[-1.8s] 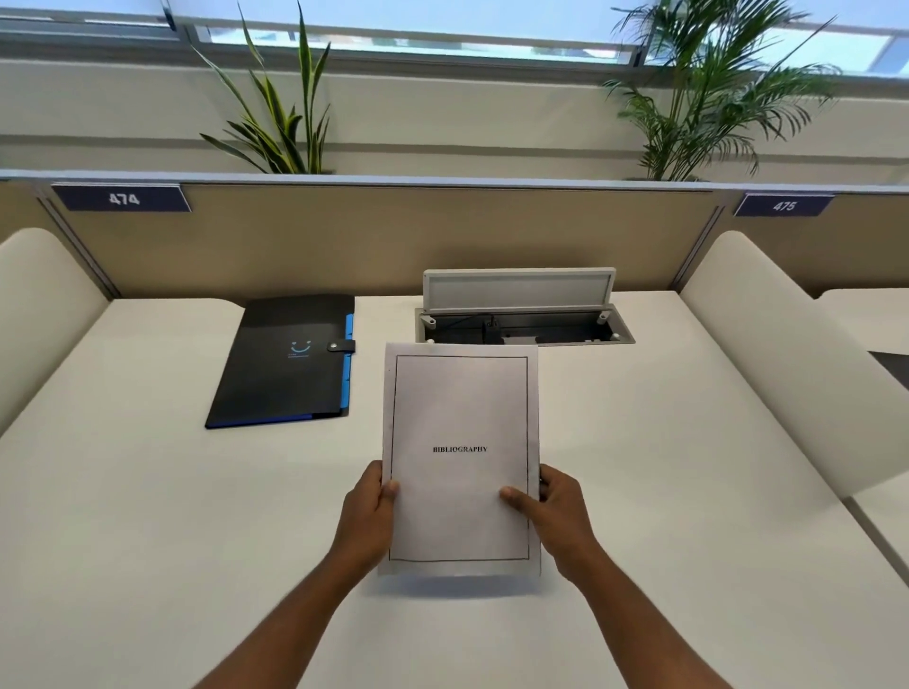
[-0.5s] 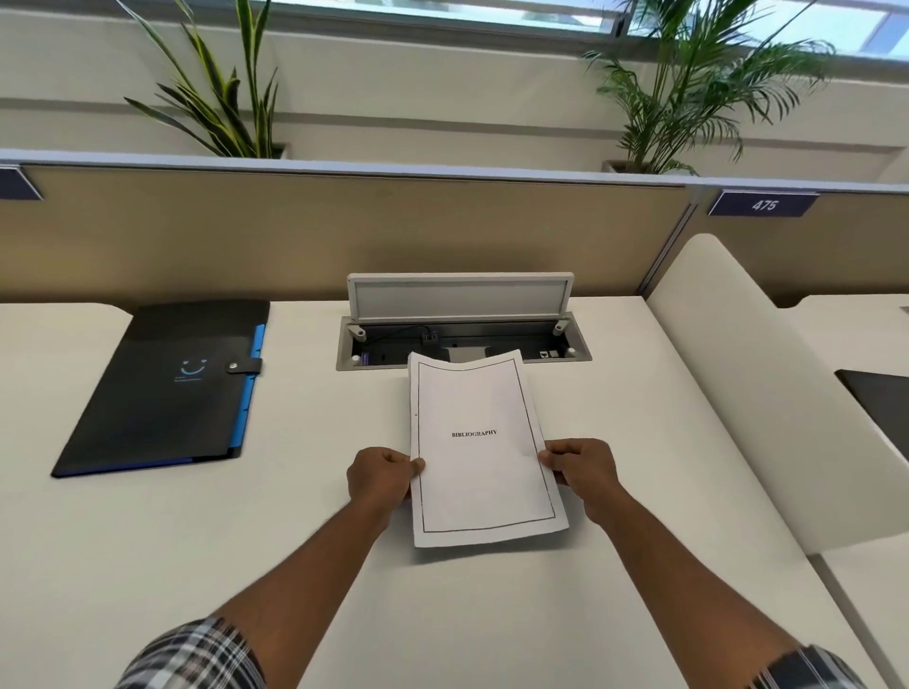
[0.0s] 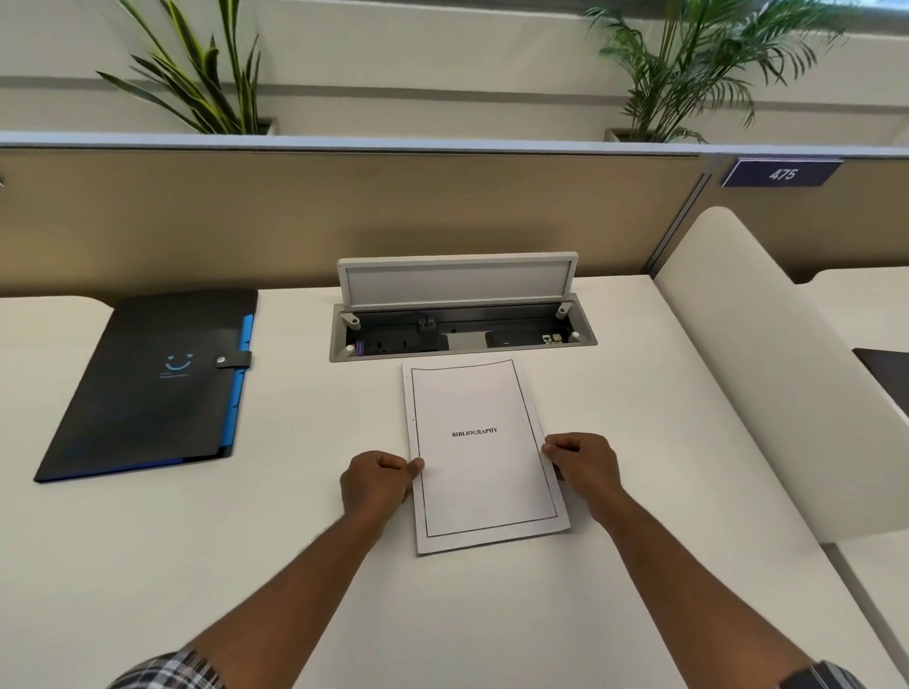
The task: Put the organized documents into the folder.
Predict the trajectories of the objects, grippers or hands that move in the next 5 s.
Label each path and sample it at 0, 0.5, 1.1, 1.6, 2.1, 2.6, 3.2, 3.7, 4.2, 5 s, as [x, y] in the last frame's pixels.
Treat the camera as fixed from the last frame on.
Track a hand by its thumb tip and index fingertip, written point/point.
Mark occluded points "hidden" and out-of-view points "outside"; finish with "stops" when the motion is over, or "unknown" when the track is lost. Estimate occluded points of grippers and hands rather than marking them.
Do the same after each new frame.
black folder with blue dividers: [156, 379] [156, 379] [156, 379] [156, 379] [156, 379] [156, 379] [155, 376] [174, 377] [153, 417] [196, 594]
left hand: [421, 459]/[411, 476] [398, 470]/[412, 468] [417, 479]/[415, 488] [386, 504]/[359, 473] [258, 542]/[234, 500] [67, 494]/[50, 466] [76, 397]/[54, 378] [108, 386]/[85, 366] [76, 395]/[70, 404] [118, 564]/[102, 567]
right hand: [546, 449]/[545, 446] [545, 463]/[554, 459] [533, 460]/[539, 457] [492, 503]/[527, 447] [347, 520]/[384, 460] [216, 460]/[261, 413] [194, 386]/[238, 352] [205, 371]/[255, 342] [183, 383]/[226, 360] [264, 550]/[289, 549]

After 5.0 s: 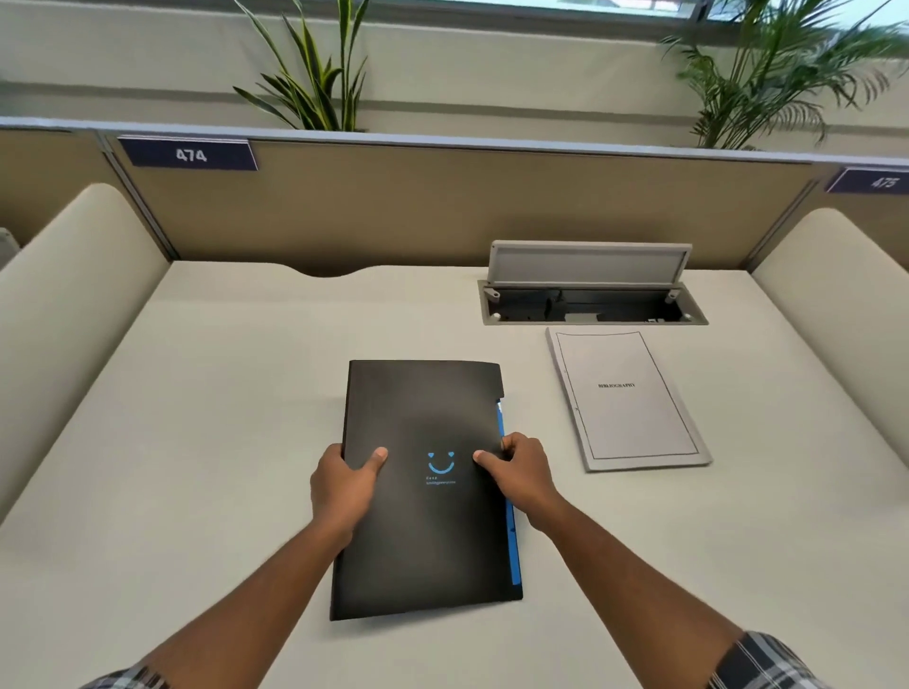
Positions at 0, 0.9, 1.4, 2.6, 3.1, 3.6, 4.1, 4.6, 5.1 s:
black folder with blue dividers: [426, 480] [443, 530] [441, 524] [432, 527] [430, 526] [433, 525] [420, 517] stops
left hand: [381, 447]/[363, 451] [402, 503]/[358, 503] [484, 518]/[467, 469] [478, 518]/[465, 470] [479, 518]/[466, 470] [529, 479]/[515, 443] [583, 432]/[574, 397] [577, 437]/[571, 403] [572, 439]/[572, 405]
right hand: [476, 452]/[491, 455] [505, 517]/[522, 490] [500, 510]/[504, 476] [506, 515]/[516, 509] [548, 512]/[551, 508] [583, 494]/[580, 473] [673, 421]/[678, 408] [648, 401]/[672, 395] [656, 408]/[659, 398]

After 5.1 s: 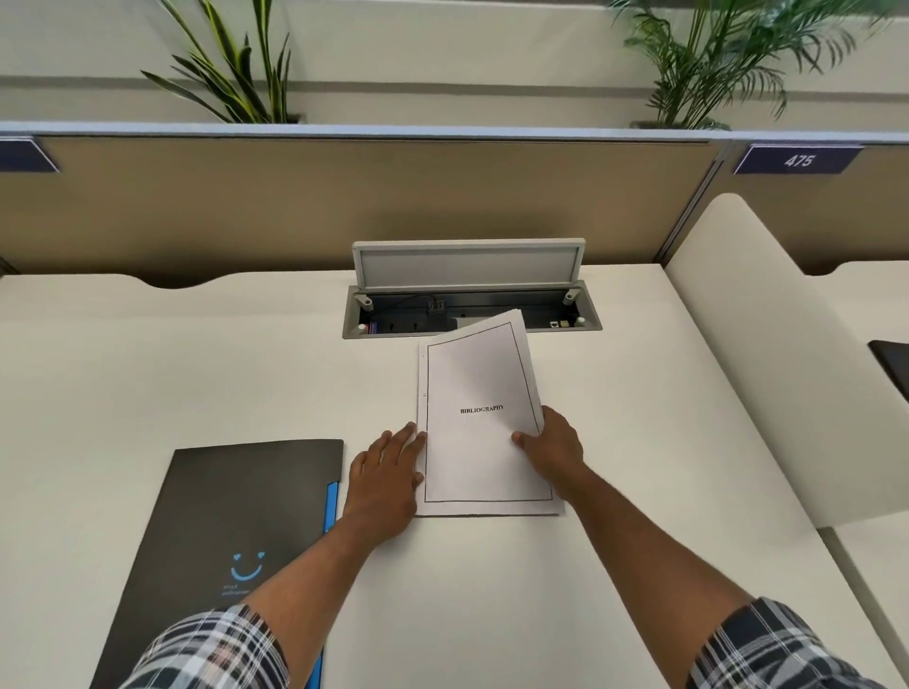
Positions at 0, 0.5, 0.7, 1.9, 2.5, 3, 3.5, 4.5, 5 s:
stack of white documents: [481, 418] [464, 412] [464, 422] [409, 495] [381, 534] [420, 554] [422, 554] [437, 546] [378, 551]
black folder with blue dividers: [232, 568] [232, 568] [232, 568] [232, 568] [244, 570] [252, 568] [248, 566] [225, 583] [222, 574]
left hand: [413, 473]/[418, 433] [384, 429]/[404, 428] [379, 441]/[384, 424] [321, 505]/[322, 514] [318, 620]/[333, 549] [323, 606]/[303, 553] [310, 606]/[311, 541] [260, 613]/[224, 542] [213, 597]/[233, 505]
right hand: [514, 434]/[524, 420] [506, 444]/[517, 422] [506, 434]/[522, 404] [456, 517]/[450, 503] [433, 552]/[432, 564] [464, 582]/[463, 589] [462, 580]/[460, 571] [476, 576]/[470, 556] [426, 573]/[421, 553]

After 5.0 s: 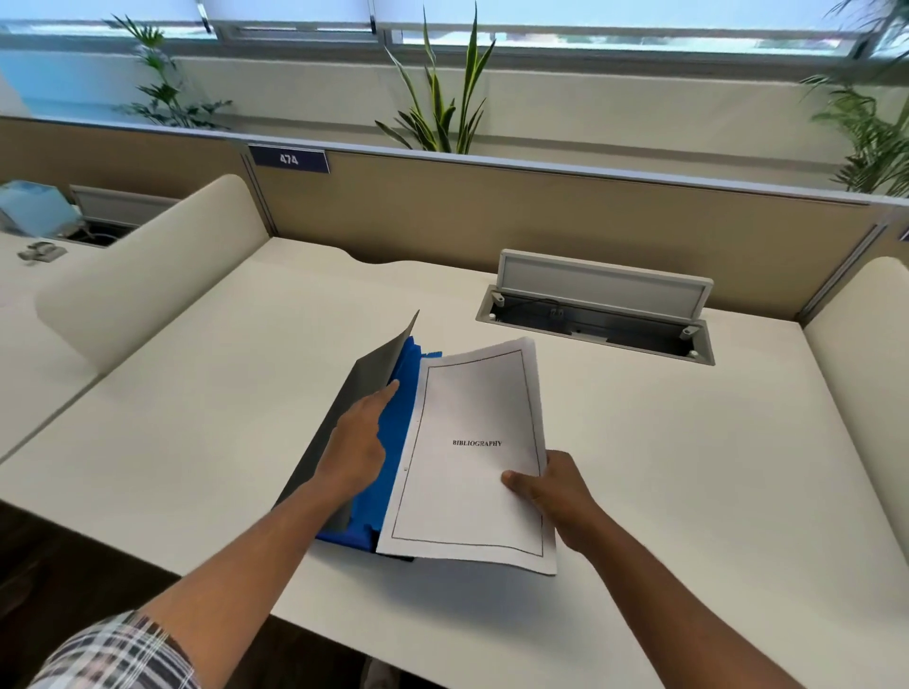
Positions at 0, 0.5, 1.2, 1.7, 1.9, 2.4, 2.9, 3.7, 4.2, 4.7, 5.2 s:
stack of white documents: [473, 452] [435, 418] [399, 420] [404, 431] hidden hidden hidden hidden hidden hidden hidden
black folder with blue dividers: [358, 448] [360, 438] [360, 431] [351, 431] [360, 436] [367, 441] [364, 443] [365, 445] [365, 444] [372, 445] [358, 406]
left hand: [365, 435]/[392, 381] [373, 420]/[389, 379] [376, 410]/[384, 369] [373, 415]/[377, 373] [379, 424]/[389, 385] [416, 453]/[428, 416] [413, 469]/[416, 433] [407, 467]/[409, 431] [400, 475]/[402, 435] [340, 450]/[327, 430] [333, 397]/[315, 386]
right hand: [505, 479]/[504, 466] [463, 432]/[471, 422] [385, 437]/[397, 436] [399, 443]/[413, 445] [439, 450]/[448, 449] [484, 453]/[477, 439] [452, 443]/[447, 431] [424, 464]/[424, 444] [443, 468]/[445, 424] [441, 458]/[452, 452] [424, 416]/[446, 403]

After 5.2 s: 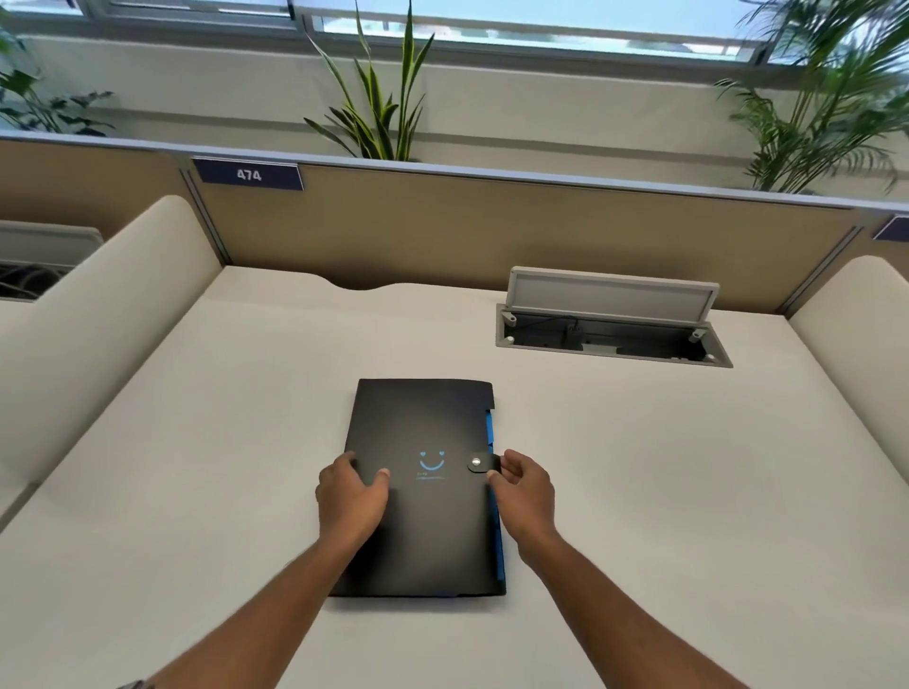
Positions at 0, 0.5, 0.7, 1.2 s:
black folder with blue dividers: [420, 479] [401, 391] [407, 368] [428, 344]
left hand: [383, 471]/[351, 458] [362, 378]/[344, 371] [368, 353]/[349, 348] [388, 337]/[376, 330]
right hand: [493, 475]/[508, 453] [466, 385]/[482, 375] [466, 361]/[483, 353] [472, 339]/[494, 334]

